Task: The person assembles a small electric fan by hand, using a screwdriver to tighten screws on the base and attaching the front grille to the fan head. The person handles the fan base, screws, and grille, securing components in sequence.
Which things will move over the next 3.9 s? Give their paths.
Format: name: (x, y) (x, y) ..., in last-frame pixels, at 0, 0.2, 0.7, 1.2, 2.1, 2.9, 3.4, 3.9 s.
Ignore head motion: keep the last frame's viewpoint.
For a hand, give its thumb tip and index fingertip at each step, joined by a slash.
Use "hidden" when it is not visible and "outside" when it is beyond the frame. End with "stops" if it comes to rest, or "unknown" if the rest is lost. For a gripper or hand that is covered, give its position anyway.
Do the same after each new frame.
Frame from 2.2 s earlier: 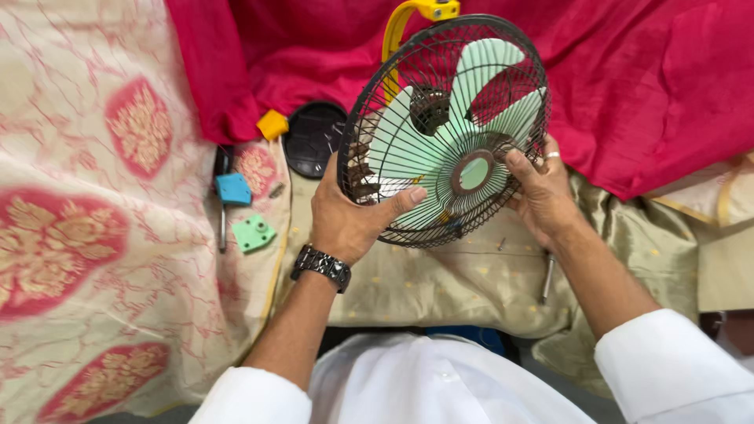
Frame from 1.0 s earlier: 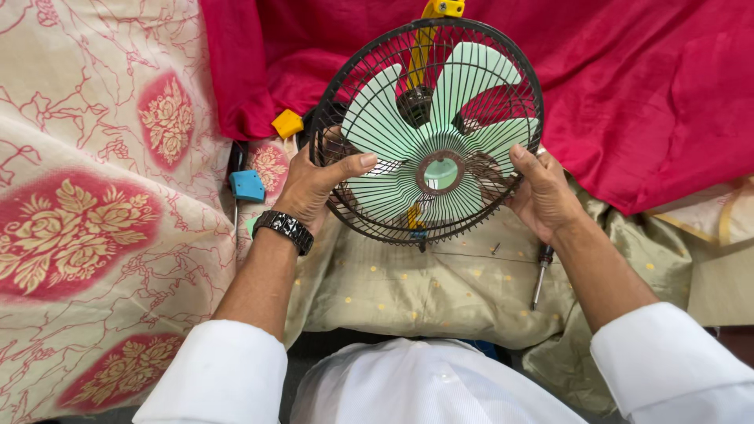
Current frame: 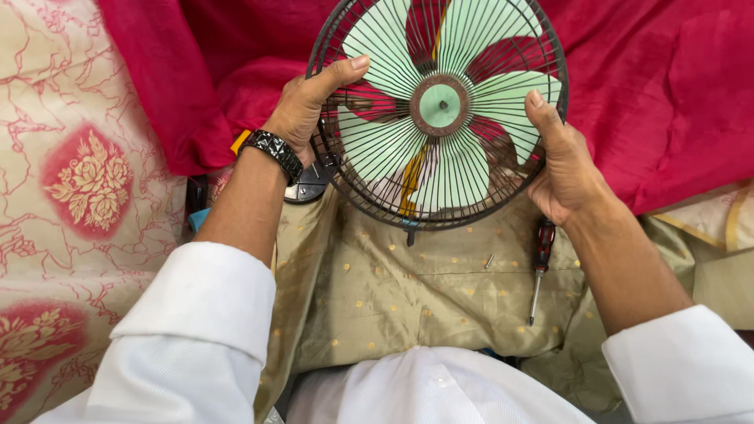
small electric fan with green blades, black grille and yellow frame: (436, 104) (430, 102) (430, 113) (435, 115) (431, 126) (479, 113) (469, 116) (437, 122)
left hand: (358, 63)/(365, 73) (355, 52)/(365, 71) (356, 58)/(365, 82) (357, 69)/(361, 83) (343, 84)/(348, 98) unknown
right hand: (537, 91)/(502, 98) (530, 88)/(491, 102) (531, 97)/(491, 105) (532, 86)/(496, 93) (444, 167)/(409, 173) (424, 236)/(430, 197) (421, 216)/(430, 201) (444, 228)/(444, 208)

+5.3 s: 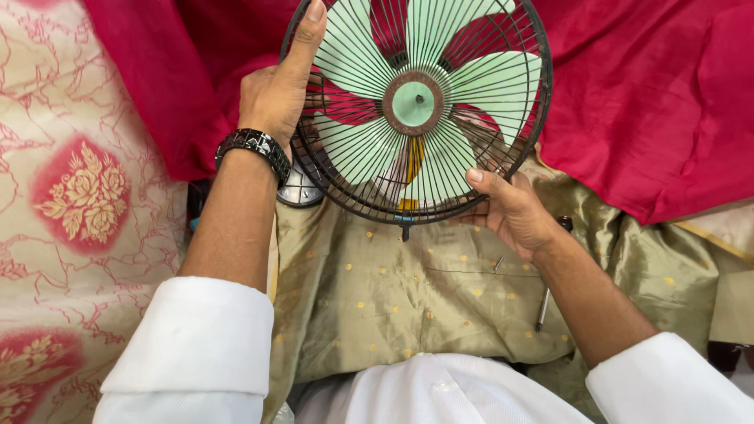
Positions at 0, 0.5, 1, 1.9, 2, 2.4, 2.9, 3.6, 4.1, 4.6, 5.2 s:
small electric fan with green blades, black grille and yellow frame: (415, 104) (426, 108) (423, 116) (449, 97) (454, 85) (474, 53) (503, 58) (495, 59) (459, 91) (461, 140) (492, 151)
left hand: (320, 18)/(318, 80) (337, 15)/(333, 74) (335, 38)/(331, 85) (374, 37)/(362, 82) (384, 29)/(379, 70) (453, 25)/(406, 77) (496, 20)/(433, 66) (465, 21)/(443, 47) (387, 61)/(393, 79) (385, 125)/(399, 138) (473, 113)/(463, 140)
right hand: (473, 173)/(454, 167) (486, 181)/(472, 153) (480, 191)/(465, 168) (533, 128)/(503, 115) (551, 92)/(515, 86) outside (597, 14)/(543, 38) (639, 20)/(541, 36) (458, 157)/(425, 168) (453, 217)/(412, 225) (487, 223)/(438, 224)

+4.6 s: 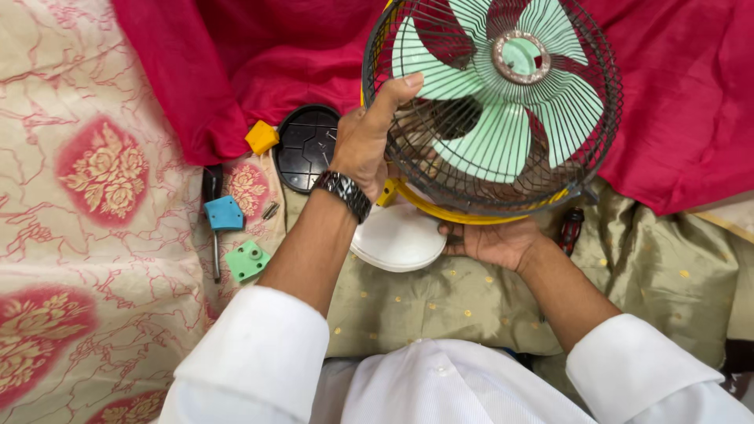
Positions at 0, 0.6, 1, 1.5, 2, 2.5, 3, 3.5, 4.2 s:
small electric fan with green blades, black grille and yellow frame: (491, 100) (522, 114) (517, 137) (508, 108) (504, 87) stops
left hand: (413, 80)/(426, 99) (503, 70)/(491, 104) (487, 78)/(476, 117) (446, 69)/(431, 86) outside (340, 71)/(339, 113) (443, 122)/(457, 225) (455, 131)/(481, 227) (473, 205)/(453, 250)
right hand: (483, 184)/(438, 194) (517, 192)/(464, 194) (532, 203)/(488, 200) (612, 155)/(565, 159) (620, 152)/(582, 160) (612, 120)/(596, 147) (681, 103)/(636, 209) (705, 92)/(648, 203) (712, 124)/(706, 149)

